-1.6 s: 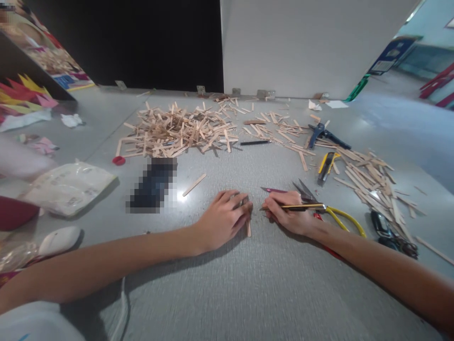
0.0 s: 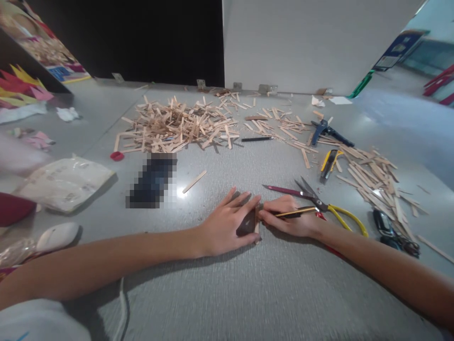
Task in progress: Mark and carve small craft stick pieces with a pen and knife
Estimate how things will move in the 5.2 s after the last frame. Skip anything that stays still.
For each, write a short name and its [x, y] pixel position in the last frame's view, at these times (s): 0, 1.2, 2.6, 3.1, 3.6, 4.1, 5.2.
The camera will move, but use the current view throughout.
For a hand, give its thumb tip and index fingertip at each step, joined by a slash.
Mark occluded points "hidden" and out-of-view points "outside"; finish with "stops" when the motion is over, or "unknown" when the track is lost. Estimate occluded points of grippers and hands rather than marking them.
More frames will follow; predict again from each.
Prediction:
small wooden craft stick: [257, 222] hidden [255, 223] [251, 216] [243, 199] [258, 192] [253, 208]
yellow and black pen: [289, 213] [287, 214] [288, 219] [300, 211] [302, 209] [279, 245] [279, 245]
maroon craft knife: [287, 191] [287, 191] [287, 191] [287, 191] [287, 191] hidden [279, 229]
right hand: [258, 212]/[270, 227] [255, 215]/[263, 227] [255, 218]/[267, 230] [264, 202]/[268, 218] [276, 190]/[270, 185] unknown

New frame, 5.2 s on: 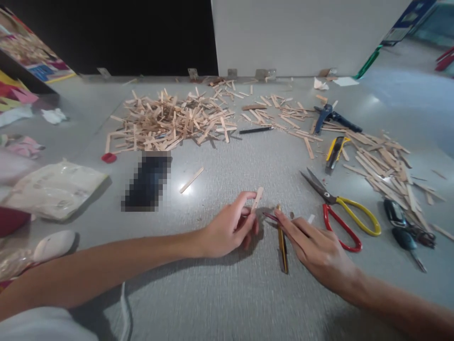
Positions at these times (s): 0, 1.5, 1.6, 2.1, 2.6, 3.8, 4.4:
small wooden craft stick: [255, 206] [252, 204] [252, 202] [243, 193] [244, 194] [247, 194] [248, 195]
maroon craft knife: [282, 225] [278, 221] [278, 219] [264, 200] stops
left hand: [264, 217]/[263, 208] [252, 217]/[257, 193] [251, 216]/[256, 189] [246, 207]/[248, 182] [245, 205]/[248, 181] [241, 208]/[248, 182] [242, 209]/[251, 184]
right hand: [296, 233]/[284, 213] [293, 230]/[273, 211] [295, 227]/[274, 211] [278, 201]/[270, 208] [270, 201]/[268, 207] [273, 200]/[270, 207] [276, 205]/[270, 210]

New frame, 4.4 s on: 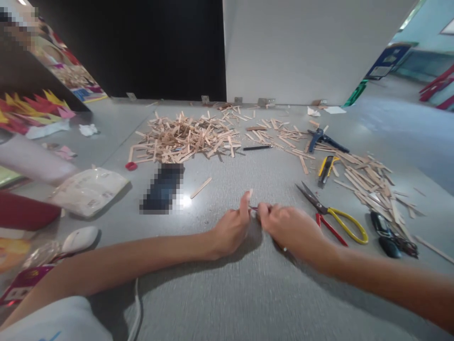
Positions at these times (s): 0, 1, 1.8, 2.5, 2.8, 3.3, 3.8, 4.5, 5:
small wooden craft stick: [250, 203] [249, 201] [257, 199] [250, 193] [249, 192] [250, 197] [249, 201] [247, 203] [248, 207]
maroon craft knife: [261, 209] [260, 210] [266, 205] [268, 203] [276, 216] [272, 212] [268, 211] [263, 212] [263, 216]
left hand: [244, 216]/[253, 193] [244, 216]/[252, 194] [256, 211]/[251, 186] [249, 198]/[254, 212] [250, 198]/[250, 220] [252, 207]/[253, 188] [250, 209]/[255, 199] [246, 216]/[251, 197] [243, 217]/[250, 197]
right hand: [274, 212]/[270, 217] [275, 211]/[268, 215] [268, 206]/[259, 208] [272, 212]/[261, 197] [280, 227]/[261, 204] [302, 234]/[265, 215] [285, 219]/[272, 221] [278, 218]/[273, 225] [275, 219]/[270, 224]

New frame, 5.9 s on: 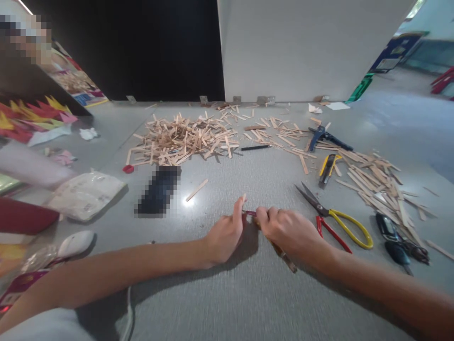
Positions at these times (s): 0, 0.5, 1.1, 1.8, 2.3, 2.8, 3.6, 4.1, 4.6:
small wooden craft stick: [243, 206] [241, 202] [239, 204] [240, 208] [241, 208] [251, 213] [255, 219] [256, 220] [252, 212]
maroon craft knife: [260, 214] [264, 230] [259, 249] [254, 257] [262, 246] [268, 220] [273, 222] [272, 221] [304, 182]
left hand: [237, 222]/[246, 198] [245, 213]/[246, 189] [244, 220]/[243, 188] [241, 219]/[246, 195] [246, 221]/[250, 197] [263, 227]/[261, 212] [269, 230]/[256, 221] [268, 233]/[256, 222] [265, 218]/[261, 213]
right hand: [270, 216]/[268, 224] [260, 234]/[256, 240] [244, 254]/[228, 239] [224, 264]/[223, 252] [235, 248]/[237, 255] [264, 217]/[267, 238] [267, 222]/[284, 241] [259, 225]/[282, 241] [291, 183]/[312, 199]

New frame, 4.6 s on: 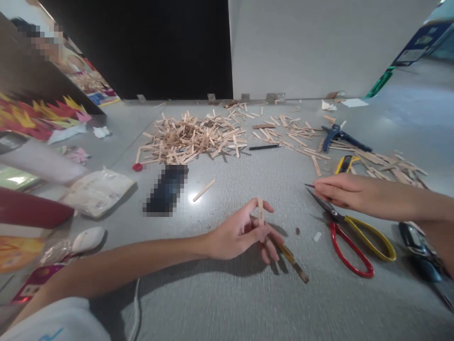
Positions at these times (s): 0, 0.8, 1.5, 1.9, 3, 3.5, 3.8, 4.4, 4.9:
small wooden craft stick: [261, 217] [265, 216] [261, 216] [261, 214] [235, 182] [238, 192] [239, 195] [242, 193] [245, 197]
maroon craft knife: [319, 188] [301, 248] [291, 247] [290, 248] [297, 223] [293, 231] [294, 232] [292, 230] [288, 234]
left hand: [276, 226]/[271, 218] [279, 242]/[280, 215] [264, 235]/[271, 212] [262, 231]/[271, 207] [250, 196]/[245, 178] [252, 206]/[247, 187] [254, 210]/[247, 191] [251, 207]/[250, 184] [247, 211]/[248, 185]
right hand: [305, 189]/[327, 206] [288, 248]/[289, 280] [280, 250]/[276, 272] [280, 247]/[274, 273] [291, 231]/[262, 210] [288, 242]/[275, 243] [290, 246]/[271, 231] [291, 239]/[274, 242] [285, 245]/[276, 247]

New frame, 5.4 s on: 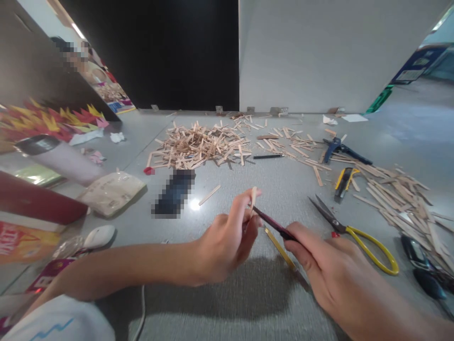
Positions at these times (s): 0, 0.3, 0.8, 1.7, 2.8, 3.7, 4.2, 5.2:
small wooden craft stick: [253, 203] [257, 203] [248, 194] [248, 205] [258, 206] [254, 201] [255, 203] [252, 196]
yellow and black pen: [284, 257] [284, 257] [284, 257] [284, 257] [284, 257] [284, 257] [284, 257] [278, 244]
maroon craft knife: [289, 237] [294, 231] [305, 234] [292, 246] [291, 237] [307, 239] [306, 243] [295, 219]
left hand: [256, 218]/[261, 196] [277, 220]/[272, 211] [265, 201]/[254, 192] [261, 218]/[256, 203] [269, 227]/[263, 191] [277, 215]/[266, 197] [276, 225]/[266, 202] [266, 209]/[260, 198]
right hand: [288, 243]/[282, 250] [291, 235]/[292, 255] [311, 246]/[303, 258] [301, 260]/[288, 256] [293, 247]/[283, 253] [312, 251]/[296, 254] [315, 260]/[291, 236] [293, 247]/[280, 251]

